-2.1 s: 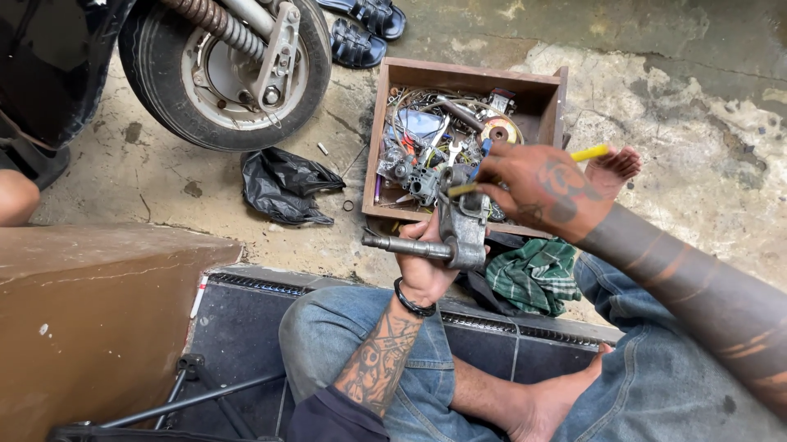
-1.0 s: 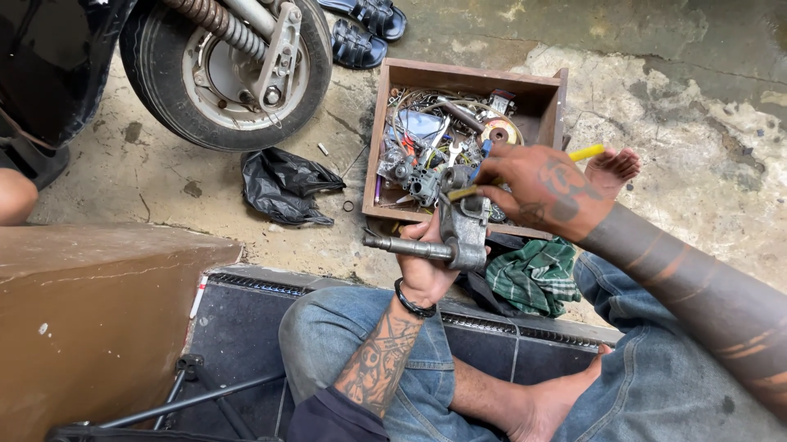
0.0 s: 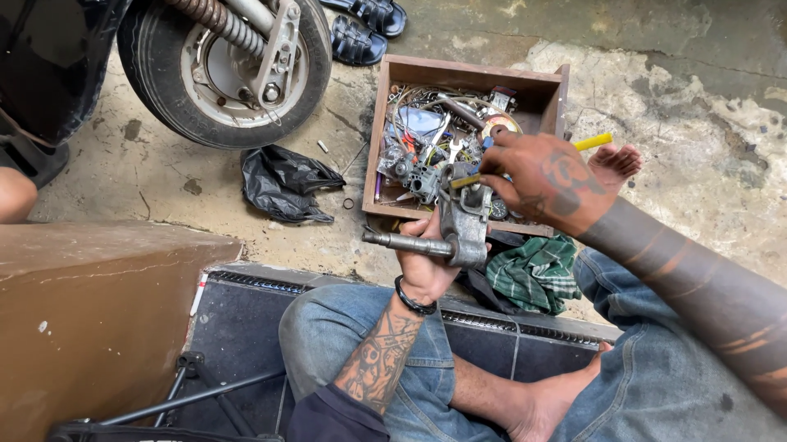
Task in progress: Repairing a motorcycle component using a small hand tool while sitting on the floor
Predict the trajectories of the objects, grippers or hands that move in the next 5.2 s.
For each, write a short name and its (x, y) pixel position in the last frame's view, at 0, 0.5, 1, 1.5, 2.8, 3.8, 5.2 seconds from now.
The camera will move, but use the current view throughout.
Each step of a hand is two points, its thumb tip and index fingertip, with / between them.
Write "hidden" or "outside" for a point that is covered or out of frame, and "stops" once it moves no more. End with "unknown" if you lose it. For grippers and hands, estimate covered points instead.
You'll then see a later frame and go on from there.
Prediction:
small wire brush with yellow handle: (531, 161) (528, 165) (527, 168) (528, 169) (531, 169) (526, 175) (528, 177)
right hand: (482, 183)/(489, 175) (478, 182)/(487, 181) (475, 183)/(483, 181) (478, 190)/(488, 182) (481, 188)/(489, 181) (478, 192)/(485, 192) (480, 193)/(488, 193)

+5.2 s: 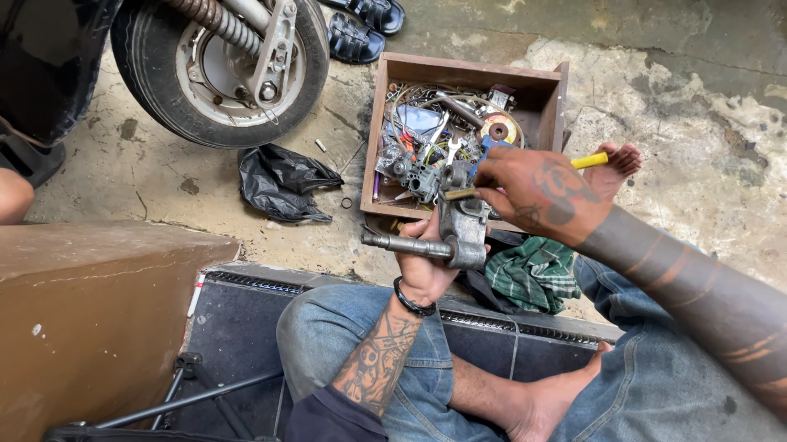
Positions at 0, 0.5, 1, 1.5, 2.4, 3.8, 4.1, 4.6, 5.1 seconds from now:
small wire brush with yellow handle: (526, 177) (529, 173) (534, 171) (521, 175) (500, 195) (509, 188) (518, 174) (504, 204) (516, 174)
right hand: (478, 193)/(487, 193) (477, 185)/(486, 186) (483, 185)/(490, 180) (473, 180)/(475, 178) (463, 189)/(472, 185) (464, 194)/(469, 191) (474, 185)/(478, 172) (468, 195)/(469, 195) (473, 193)/(467, 176)

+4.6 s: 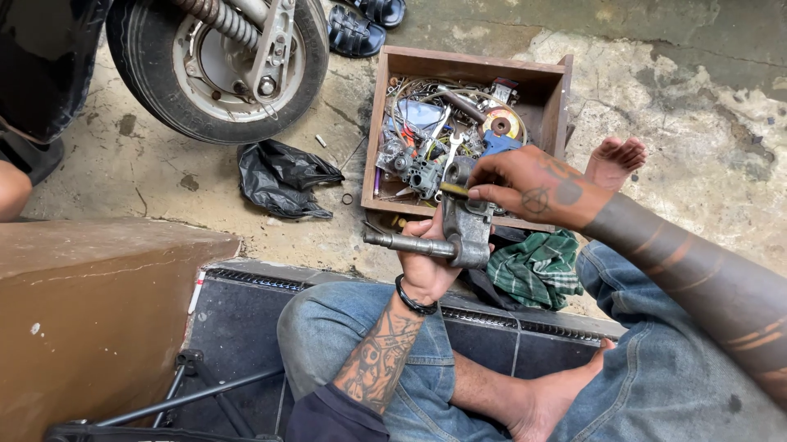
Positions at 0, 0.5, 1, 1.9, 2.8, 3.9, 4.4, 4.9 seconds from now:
small wire brush with yellow handle: (507, 199) (519, 168) (512, 169) (524, 170) (542, 144) (536, 157) (522, 173) (537, 175)
right hand: (470, 191)/(471, 190) (475, 188)/(469, 171) (473, 181)/(473, 173) (477, 189)/(473, 180) (491, 176)/(494, 163) (481, 178)/(488, 179) (473, 202)/(476, 191) (483, 187)/(484, 183)

